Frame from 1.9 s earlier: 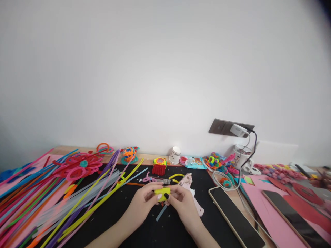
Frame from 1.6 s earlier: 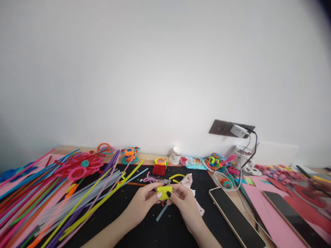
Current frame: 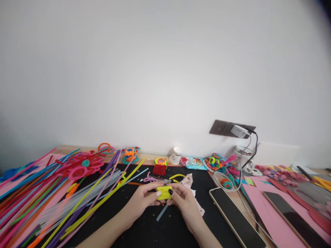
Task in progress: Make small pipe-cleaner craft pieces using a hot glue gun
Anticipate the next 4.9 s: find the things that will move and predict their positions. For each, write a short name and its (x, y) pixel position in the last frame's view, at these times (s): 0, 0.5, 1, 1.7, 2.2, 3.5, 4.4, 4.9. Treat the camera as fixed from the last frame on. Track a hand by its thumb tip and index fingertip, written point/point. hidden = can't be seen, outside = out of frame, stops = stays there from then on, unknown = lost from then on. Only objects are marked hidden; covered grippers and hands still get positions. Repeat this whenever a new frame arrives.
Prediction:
left hand: (163, 191)/(166, 184) (163, 194)/(165, 186) (164, 194)/(165, 186) (164, 195)/(165, 185) (164, 193)/(166, 192) (164, 194)/(164, 199) (164, 194)/(165, 190) (163, 196)/(167, 195)
right hand: (170, 190)/(167, 187) (167, 194)/(166, 189) (168, 192)/(167, 186) (166, 195)/(167, 187) (165, 197)/(165, 189) (163, 199)/(165, 193) (165, 196)/(166, 190) (162, 200)/(167, 196)

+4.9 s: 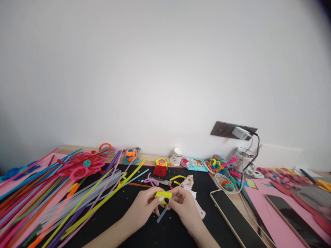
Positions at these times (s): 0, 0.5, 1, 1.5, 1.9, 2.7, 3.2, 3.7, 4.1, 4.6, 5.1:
left hand: (163, 197)/(167, 196) (164, 193)/(165, 189) (164, 194)/(165, 197) (163, 193)/(165, 189) (164, 195)/(167, 191) (164, 195)/(165, 189) (165, 195)/(164, 200) (164, 194)/(165, 192) (164, 195)/(166, 194) (163, 195)/(165, 192) (163, 195)/(167, 194)
right hand: (163, 201)/(168, 197) (166, 198)/(168, 189) (166, 198)/(169, 193) (167, 198)/(169, 187) (167, 197)/(168, 189) (167, 197)/(169, 188) (166, 197)/(167, 191) (167, 197)/(168, 188) (167, 197)/(168, 189) (167, 197)/(168, 188) (166, 198)/(168, 192)

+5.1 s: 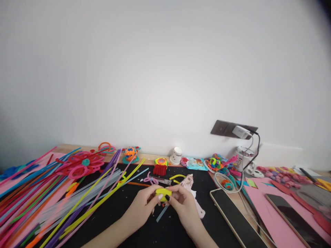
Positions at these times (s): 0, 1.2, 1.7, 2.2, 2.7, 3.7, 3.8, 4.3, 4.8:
folded yellow pipe-cleaner piece: (163, 193) (164, 193) (164, 193) (164, 193) (164, 194) (164, 194) (164, 194) (164, 193) (160, 185)
left hand: (163, 195)/(167, 193) (164, 194)/(165, 197) (164, 193)/(167, 197) (164, 194)/(166, 195) (164, 196)/(164, 200) (163, 195)/(164, 200) (163, 195)/(164, 200) (162, 191)/(165, 192) (160, 185)/(160, 180)
right hand: (166, 197)/(168, 192) (165, 197)/(168, 192) (166, 197)/(169, 192) (166, 198)/(169, 192) (165, 199)/(168, 194) (165, 199)/(167, 194) (165, 198)/(167, 194) (169, 193)/(168, 187) (184, 184)/(183, 177)

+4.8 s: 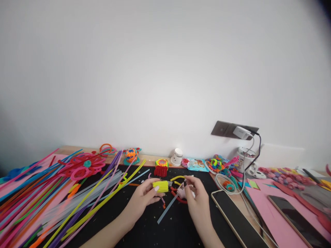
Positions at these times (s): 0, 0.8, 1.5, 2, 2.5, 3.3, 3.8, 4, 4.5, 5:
folded yellow pipe-cleaner piece: (161, 187) (153, 177) (154, 180) (163, 191) (162, 193) (152, 184) stops
pale pink hot glue gun: (186, 191) (187, 189) (191, 174) (184, 185) (182, 188) (180, 190) (178, 193) stops
left hand: (160, 186)/(161, 181) (150, 178)/(151, 169) (151, 179)/(154, 173) (162, 197)/(164, 182) (163, 207)/(167, 185) (157, 192)/(156, 177) stops
right hand: (185, 185)/(183, 178) (192, 198)/(190, 187) (191, 186)/(186, 181) (174, 189)/(173, 183) (174, 194)/(172, 181) (175, 197)/(173, 199) (173, 199)/(170, 200) (173, 200)/(168, 196) (172, 199)/(167, 190) (172, 201)/(164, 189)

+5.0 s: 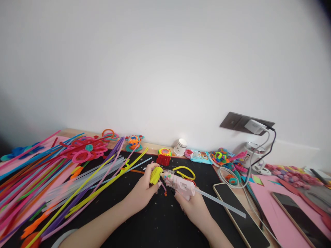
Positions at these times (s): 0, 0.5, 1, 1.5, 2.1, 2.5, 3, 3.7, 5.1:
pale pink hot glue gun: (181, 185) (180, 187) (179, 187) (179, 188) (181, 185) (182, 184) (186, 182) (189, 183) (183, 186)
right hand: (176, 192)/(168, 179) (175, 193)/(168, 183) (176, 195)/(169, 196) (176, 196)/(170, 198) (177, 192)/(168, 180) (177, 190)/(171, 181) (179, 187)/(173, 179) (181, 187)/(177, 178) (177, 191)/(173, 190)

